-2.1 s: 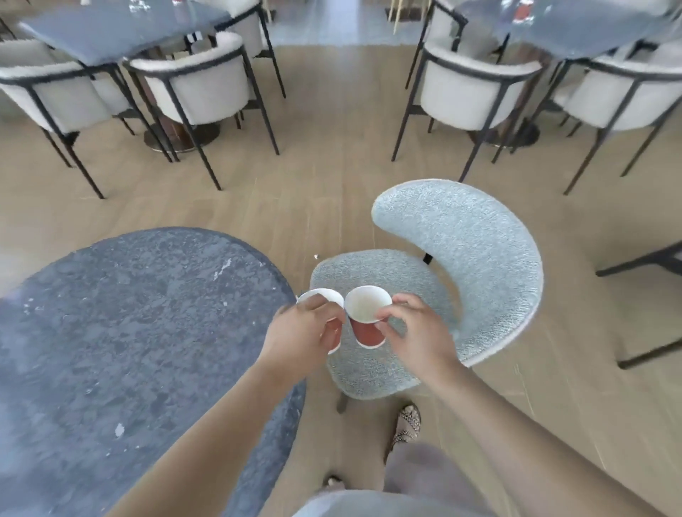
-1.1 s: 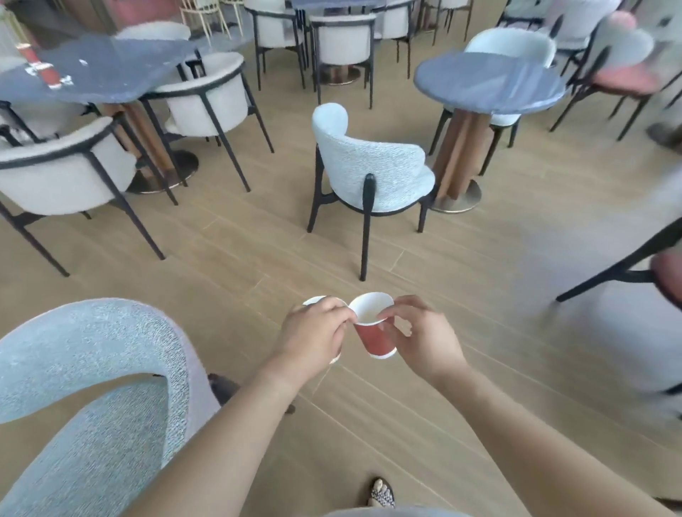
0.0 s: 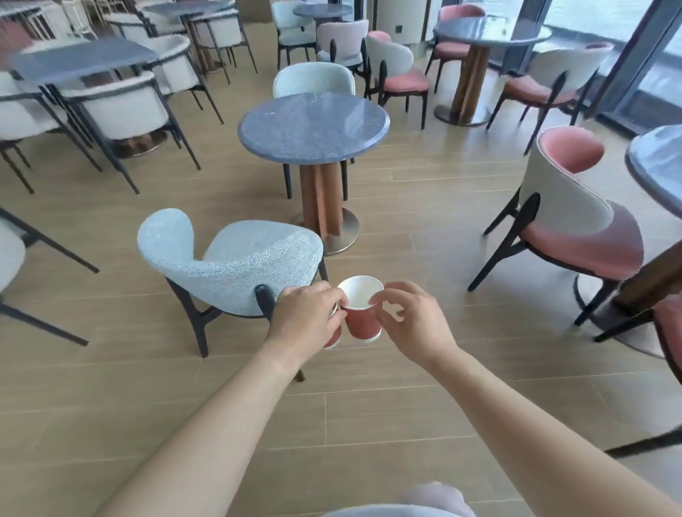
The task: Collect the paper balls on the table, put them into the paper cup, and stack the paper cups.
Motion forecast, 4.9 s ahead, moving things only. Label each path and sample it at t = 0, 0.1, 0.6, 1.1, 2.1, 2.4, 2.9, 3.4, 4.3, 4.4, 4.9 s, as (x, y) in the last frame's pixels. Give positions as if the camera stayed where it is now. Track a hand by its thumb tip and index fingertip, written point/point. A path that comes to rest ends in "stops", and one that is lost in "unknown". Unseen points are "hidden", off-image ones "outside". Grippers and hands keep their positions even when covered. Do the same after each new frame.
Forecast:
red paper cup: (331, 329) (296, 326) (139, 316) outside outside outside outside outside outside stops
red paper cup: (361, 306) (327, 300) (166, 289) (7, 295) outside outside outside outside outside stops
left hand: (346, 308)/(346, 304) (310, 305)/(310, 301) (147, 287)/(145, 286) outside outside outside outside outside outside outside outside
right hand: (378, 310)/(370, 303) (341, 306)/(334, 299) (173, 282)/(164, 279) (11, 283)/(1, 281) outside outside outside outside outside outside outside

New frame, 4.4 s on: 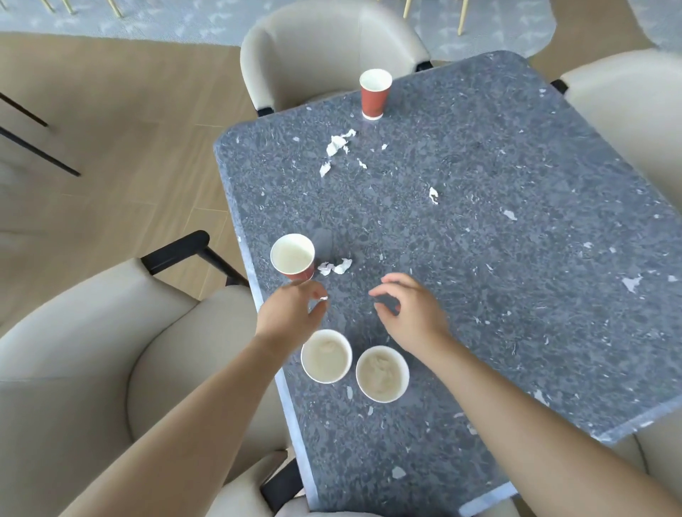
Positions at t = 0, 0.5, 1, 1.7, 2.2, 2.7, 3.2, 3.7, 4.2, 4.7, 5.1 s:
red paper cup: (326, 356) (326, 356) (326, 356) (326, 356) (351, 314) (386, 221) stops
crumpled white paper pieces: (335, 267) (328, 269) (340, 294) hidden hidden hidden hidden hidden hidden hidden hidden
small white paper scrap: (322, 298) (322, 303) (308, 306) hidden hidden hidden hidden hidden hidden hidden hidden
twisted white paper scrap: (434, 195) (434, 195) (434, 195) (434, 195) (434, 195) (434, 195) (403, 176) (369, 166) hidden hidden hidden
small white paper wad: (325, 168) (325, 168) (325, 168) (325, 168) (325, 168) (325, 168) (333, 161) (342, 154) hidden hidden hidden
large crumpled white paper: (339, 143) (339, 143) (339, 143) (339, 143) (339, 143) (339, 143) (339, 143) (339, 143) (356, 146) (362, 189) (375, 202)
left hand: (323, 299)/(325, 294) (325, 304)/(325, 301) (321, 307)/(323, 306) (323, 369)/(324, 331) (361, 332)/(358, 285) (402, 227)/(391, 192) (337, 168)/(341, 147) (342, 153)/(347, 150) (356, 147)/(360, 149) (371, 179)/(378, 177) (386, 190)/(392, 183)
right hand: (378, 304)/(370, 296) (338, 281)/(326, 264) (339, 297)/(340, 294) (345, 360)/(340, 343) (382, 319)/(378, 309) (425, 208)/(422, 199) (403, 178)/(393, 172) (363, 166)/(364, 165) (375, 156)/(376, 157) (386, 191)/(385, 188) (390, 200)/(392, 192)

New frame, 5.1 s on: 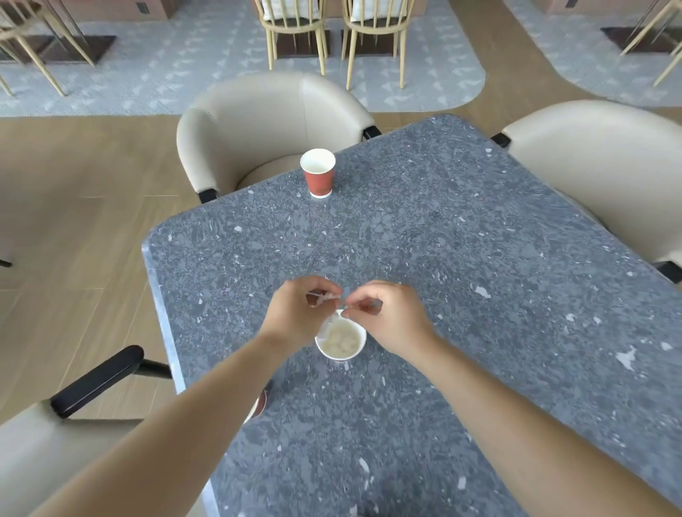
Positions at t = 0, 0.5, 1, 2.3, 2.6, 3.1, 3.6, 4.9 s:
red paper cup: (341, 337) (341, 337) (341, 337) (328, 337) (304, 279) (292, 228) (280, 243) outside
red paper cup: (257, 405) (257, 405) (257, 405) (257, 405) (257, 405) (257, 405) (257, 405) (243, 418)
red paper cup: (318, 173) (318, 173) (318, 173) (318, 173) (318, 173) (318, 172) (318, 204) (238, 401)
large crumpled white paper: (326, 320) (313, 404) (320, 400) hidden hidden hidden (285, 240) outside
left hand: (338, 301)/(343, 295) (324, 340)/(340, 322) (314, 417)/(324, 381) (322, 357)/(332, 342) (304, 289)/(312, 275) (293, 242)/(297, 230) (282, 257)/(284, 248) outside
right hand: (343, 314)/(345, 305) (365, 341)/(363, 330) (357, 368)/(347, 344) (367, 339)/(363, 328) (347, 267)/(346, 258) (325, 195)/(323, 171) (324, 199)/(325, 200) (248, 442)/(243, 434)

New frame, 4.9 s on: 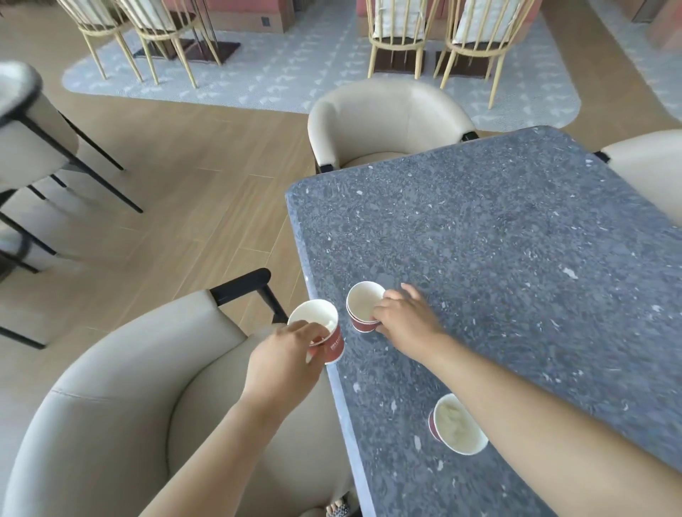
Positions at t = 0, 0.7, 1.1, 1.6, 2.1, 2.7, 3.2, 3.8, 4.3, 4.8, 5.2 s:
red paper cup: (318, 328) (450, 373) (477, 394) (418, 392) (400, 422) (463, 368) (559, 415) (519, 416) (448, 348) (402, 431) outside
red paper cup: (457, 423) (457, 423) (457, 423) (457, 423) (457, 423) (457, 423) (457, 423) (457, 423) (457, 421) (441, 434) (370, 503)
red paper cup: (364, 319) (509, 398) (513, 414) (513, 427) (514, 440) (512, 444) (522, 444) (473, 397) (435, 360) (400, 447) outside
red paper cup: (365, 304) (540, 393) (560, 418) (557, 436) (554, 454) (560, 460) (578, 467) (524, 416) (480, 375) (438, 475) outside
large crumpled white paper: (325, 323) hidden hidden (426, 396) (408, 425) (466, 365) (563, 418) (521, 414) hidden hidden hidden
left hand: (321, 344)/(328, 335) (449, 396)/(457, 388) (472, 421)/(485, 411) (416, 418)/(427, 408) (399, 440)/(406, 430) (457, 398)/(464, 390) (543, 458)/(565, 458) (511, 437)/(526, 432) (448, 373)/(452, 356) (405, 454)/(407, 427) outside
right hand: (380, 323)/(375, 319) (537, 401)/(533, 391) (550, 429)/(540, 419) (493, 440)/(484, 427) (509, 477)/(500, 447) (535, 473)/(550, 426) (531, 468)/(556, 414) (547, 456)/(566, 410) (473, 454)/(466, 416) (455, 452)/(453, 444) outside

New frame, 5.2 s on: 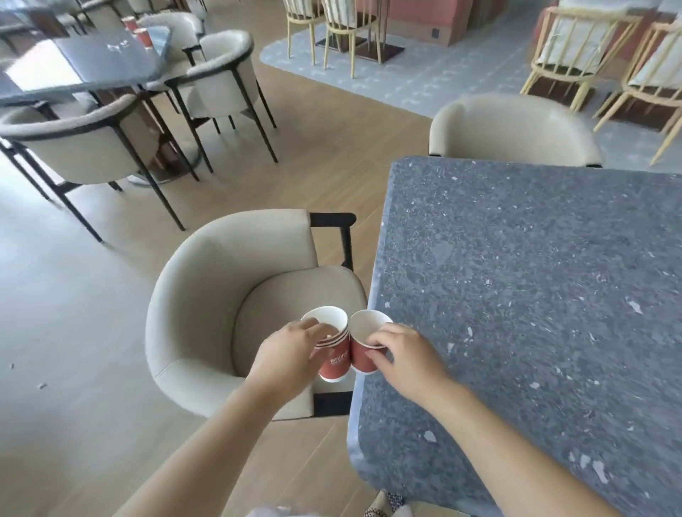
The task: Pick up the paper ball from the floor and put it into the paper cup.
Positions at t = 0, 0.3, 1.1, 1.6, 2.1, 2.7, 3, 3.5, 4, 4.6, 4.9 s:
red paper cup: (327, 332) (182, 372) outside outside outside outside outside outside outside outside outside
red paper cup: (368, 339) (222, 376) outside outside outside outside outside outside outside outside outside
red paper cup: (334, 362) (191, 405) outside outside outside outside outside outside outside outside outside
red paper cup: (330, 344) (188, 386) outside outside outside outside outside outside outside outside outside
left hand: (327, 345)/(336, 332) (177, 386)/(195, 368) outside outside outside outside outside outside outside outside outside
right hand: (369, 347)/(367, 345) (235, 378)/(233, 374) outside outside outside outside outside outside outside outside outside

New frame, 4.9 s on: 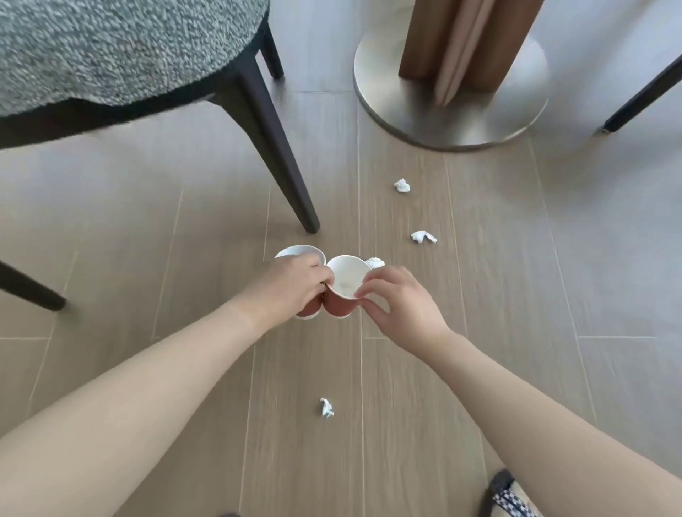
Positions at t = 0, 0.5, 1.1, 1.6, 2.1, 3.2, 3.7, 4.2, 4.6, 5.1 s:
red paper cup: (303, 269) (291, 298) (253, 319) (281, 313) (320, 304) (322, 294) (335, 287) (320, 282) (293, 279) (293, 275)
red paper cup: (345, 285) (330, 303) (291, 300) (321, 299) (359, 306) (359, 294) (374, 308) (358, 297) (334, 285) (335, 275)
red paper cup: (310, 306) (296, 331) (258, 337) (284, 332) (320, 332) (324, 320) (343, 319) (331, 314) (309, 309) (312, 302)
red paper cup: (307, 288) (293, 314) (255, 327) (282, 322) (320, 319) (322, 307) (339, 302) (325, 298) (301, 294) (303, 289)
small white paper ball: (326, 407) (326, 407) (327, 406) (361, 373) (427, 368) hidden (361, 315) hidden hidden hidden
narrow white paper wad: outside outside outside outside outside outside (440, 383) (369, 316) hidden hidden
left hand: (324, 277)/(328, 280) (305, 303)/(309, 301) (268, 306)/(270, 302) (298, 301)/(300, 299) (337, 303)/(339, 301) (339, 292)/(340, 289) (352, 301)/(358, 296) (338, 294)/(339, 288) (309, 287)/(313, 286) (317, 282)/(319, 277)
right hand: (361, 302)/(358, 295) (349, 356)/(346, 317) (325, 410)/(317, 394) (363, 365)/(367, 365) (436, 365)/(438, 365) (427, 326)/(425, 313) (451, 369)/(435, 361) (377, 297)/(369, 291) (373, 277)/(364, 269) (384, 273)/(372, 272)

